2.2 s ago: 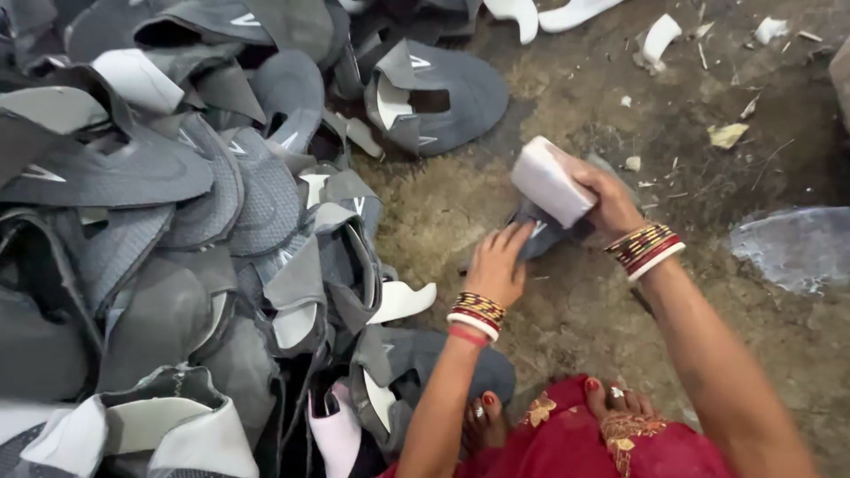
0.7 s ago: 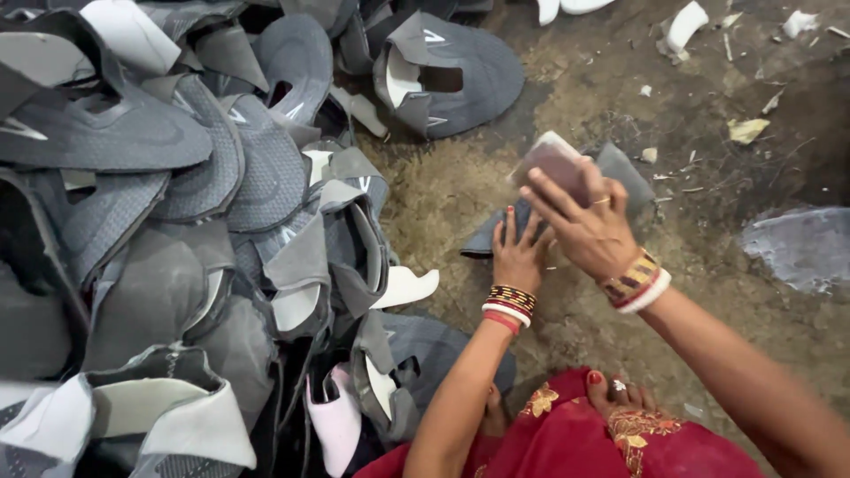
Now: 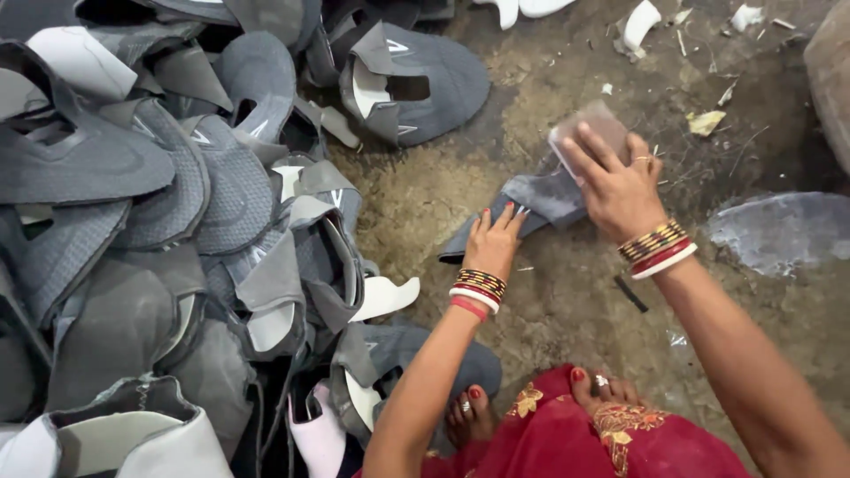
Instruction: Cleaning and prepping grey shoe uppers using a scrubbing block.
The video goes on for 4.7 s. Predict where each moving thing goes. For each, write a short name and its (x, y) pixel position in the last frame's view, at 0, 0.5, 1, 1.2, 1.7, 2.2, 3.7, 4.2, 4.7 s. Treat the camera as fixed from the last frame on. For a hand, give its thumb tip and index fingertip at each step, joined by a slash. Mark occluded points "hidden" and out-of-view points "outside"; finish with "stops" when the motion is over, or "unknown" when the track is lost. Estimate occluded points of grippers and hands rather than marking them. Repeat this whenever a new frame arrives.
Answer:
white scrubbing block: (590, 141) (689, 163) (526, 144) (517, 129) (511, 175) (527, 151) hidden outside outside
grey shoe upper: (538, 206) (535, 194) (512, 208) (514, 206) (515, 198) (516, 205) hidden hidden hidden
grey shoe upper: (417, 86) (417, 86) (417, 86) (417, 86) (417, 86) (417, 86) (461, 87) (528, 186) (572, 183)
left hand: (519, 239)/(522, 208) (500, 208)/(499, 189) (496, 216)/(488, 204) (491, 227)/(492, 199) (485, 234)/(495, 204) (492, 238)/(495, 209) (471, 151)/(441, 97) (508, 169)/(493, 168) (525, 160)/(542, 164)
right hand: (587, 176)/(572, 140) (674, 186)/(709, 135) (529, 185)/(514, 150) (524, 167)/(496, 143) (529, 218)/(496, 187) (543, 202)/(509, 171) unknown

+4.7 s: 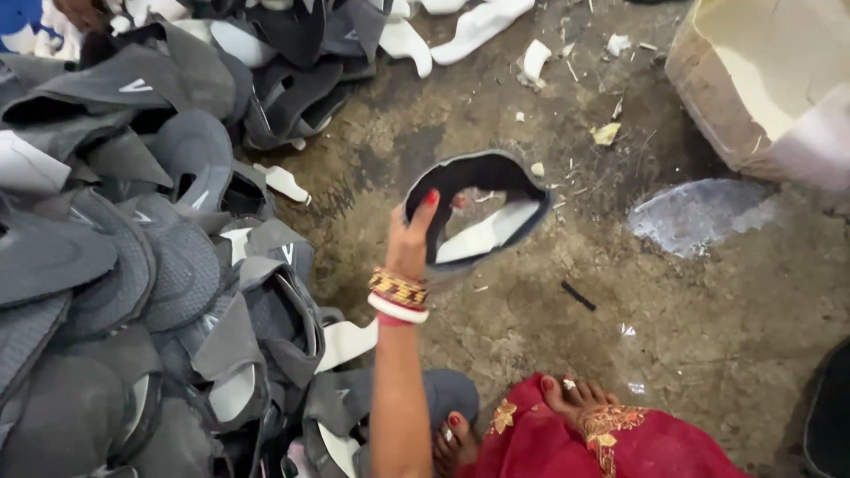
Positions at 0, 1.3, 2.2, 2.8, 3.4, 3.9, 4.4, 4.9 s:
white scrubbing block: (817, 143) (497, 215) (471, 222) (469, 238) (477, 199) (493, 222) (509, 195) (503, 219)
grey shoe upper: (475, 210) (476, 206) (442, 219) (448, 216) (487, 206) (507, 175) (514, 144) (513, 157)
left hand: (433, 196)/(452, 196) (445, 207)/(452, 197) (420, 247)/(413, 234) (425, 242)/(414, 230) (470, 254)/(458, 219) (481, 175)/(483, 144) (494, 144)/(483, 123) (500, 164)/(469, 143)
right hand: (758, 168)/(752, 125) (502, 246)/(478, 224) (469, 247)/(451, 222) (483, 278)/(450, 247) (492, 230)/(466, 198) (490, 253)/(472, 221) (502, 230)/(482, 208) (498, 257)/(478, 231)

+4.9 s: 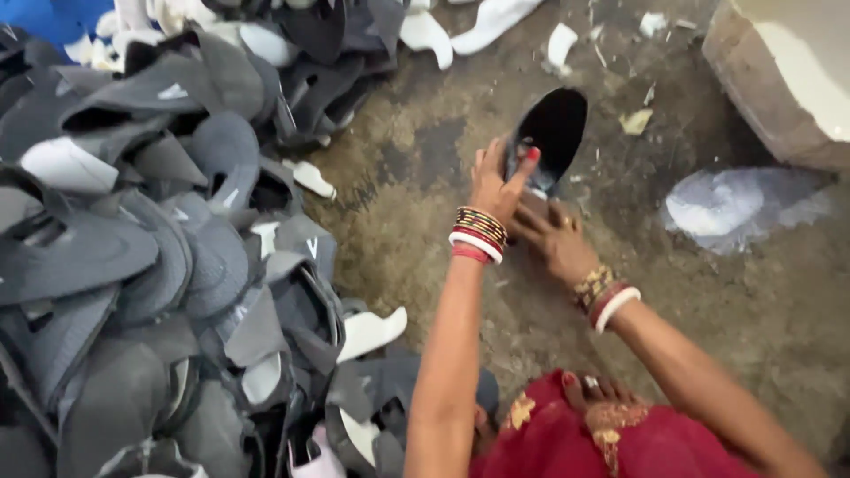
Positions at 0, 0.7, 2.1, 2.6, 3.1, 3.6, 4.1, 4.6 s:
white scrubbing block: (534, 212) (607, 240) (474, 171) (474, 170) (539, 138) (519, 135) (496, 168) (462, 206)
grey shoe upper: (545, 149) (517, 160) (460, 222) (477, 213) (478, 207) (469, 201) (483, 219) (478, 228)
left hand: (531, 157)/(502, 136) (481, 195)/(476, 167) (491, 263)/(484, 215) (482, 239)/(479, 214) (476, 228)/(474, 217) (476, 221)/(475, 216) (463, 240)/(458, 231) (448, 252)/(454, 235)
right hand: (528, 250)/(509, 224) (639, 250)/(619, 200) (490, 201)/(473, 160) (487, 214)/(458, 189) (538, 175)/(528, 137) (524, 172)/(504, 148) (498, 209)/(477, 177) (488, 236)/(446, 216)

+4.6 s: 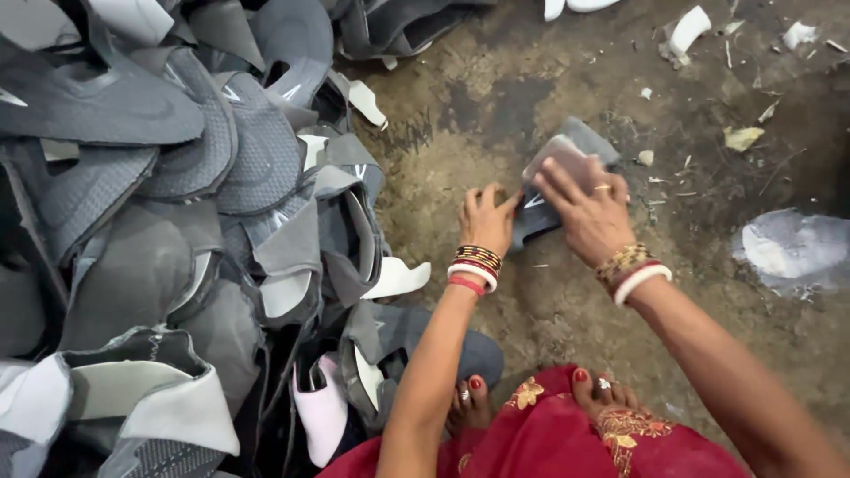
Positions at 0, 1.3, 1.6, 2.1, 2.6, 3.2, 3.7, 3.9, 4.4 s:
white scrubbing block: (558, 167) (738, 238) (764, 268) (825, 292) (837, 301) (823, 274) (738, 285) (774, 293) (719, 282)
grey shoe upper: (343, 162) (343, 162) (347, 154) (566, 186) (547, 209) (584, 152) (600, 157) (610, 160) (603, 177)
left hand: (510, 212)/(523, 196) (777, 205)/(781, 157) (398, 130)/(388, 120) (528, 157)/(555, 104) (549, 174)/(594, 143) (519, 177)/(492, 135) (591, 174)/(559, 167) (623, 122)/(564, 103) (557, 188)/(567, 158)
right hand: (571, 208)/(537, 173) (754, 259)/(765, 222) (777, 287)/(792, 248) (834, 314)/outside (848, 323)/outside (774, 289)/(837, 253) (747, 301)/(755, 265) (826, 305)/(789, 268) (784, 291)/(744, 237)

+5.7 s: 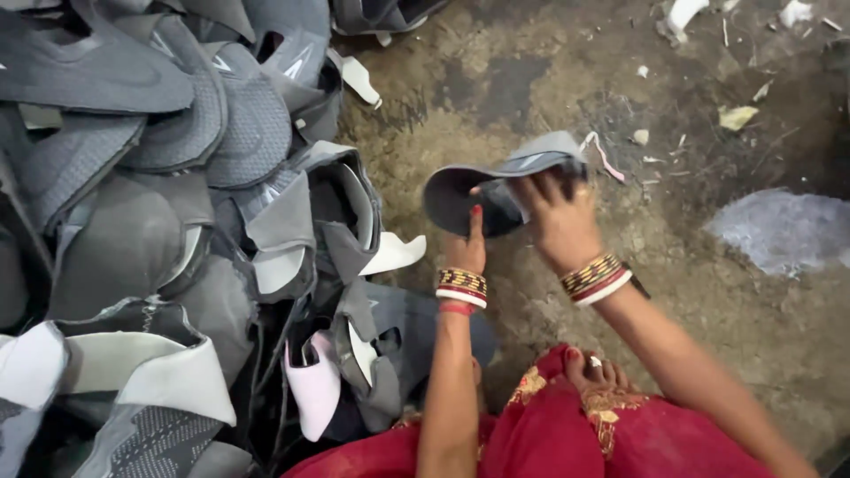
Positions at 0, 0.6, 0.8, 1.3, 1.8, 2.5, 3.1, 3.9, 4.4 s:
white scrubbing block: (538, 189) (535, 218) (527, 187) (604, 187) (654, 135) (659, 216) (676, 76) (575, 142) (678, 130)
grey shoe upper: (505, 183) (506, 186) (524, 176) (618, 144) (688, 90) (677, 120) (567, 179) (546, 176) (556, 178)
left hand: (481, 210)/(479, 197) (480, 216)/(470, 195) (495, 215)/(489, 202) (566, 172)/(586, 126) (659, 88)/(659, 75) (657, 102)/(672, 71) (507, 207)/(506, 180) (536, 218)/(549, 183) (544, 204)/(554, 182)
right hand: (538, 212)/(523, 185) (536, 256)/(510, 218) (526, 208)/(509, 172) (583, 218)/(575, 181) (627, 157)/(616, 133) (668, 232)/(661, 189) (724, 91)/(667, 68) (571, 184)/(555, 147) (654, 169)/(659, 123)

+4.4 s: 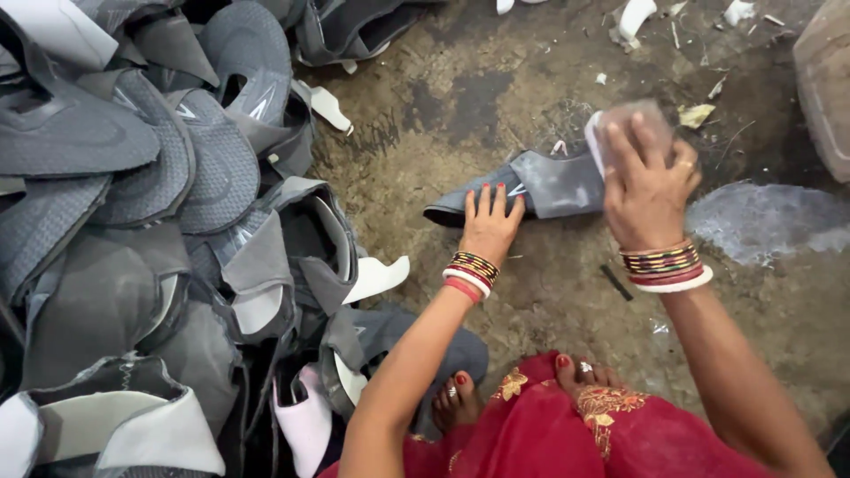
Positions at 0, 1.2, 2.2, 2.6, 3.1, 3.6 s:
white scrubbing block: (627, 138) (516, 120) (643, 161) (684, 227) (762, 246) (768, 260)
grey shoe upper: (521, 190) (515, 191) (504, 155) hidden hidden hidden
grey shoe upper: (319, 236) (319, 236) (319, 236) (319, 236) (399, 161) (415, 162)
left hand: (511, 217)/(519, 194) (484, 213)/(487, 192) (487, 175)/(466, 174) (567, 209)/(554, 193) (394, 232)/(363, 191) (444, 216)/(413, 207)
right hand: (609, 176)/(608, 132) (517, 160)/(490, 122) (653, 175)/(656, 134) (696, 247)/(702, 212) (752, 271)/(772, 234) (772, 283)/(790, 247)

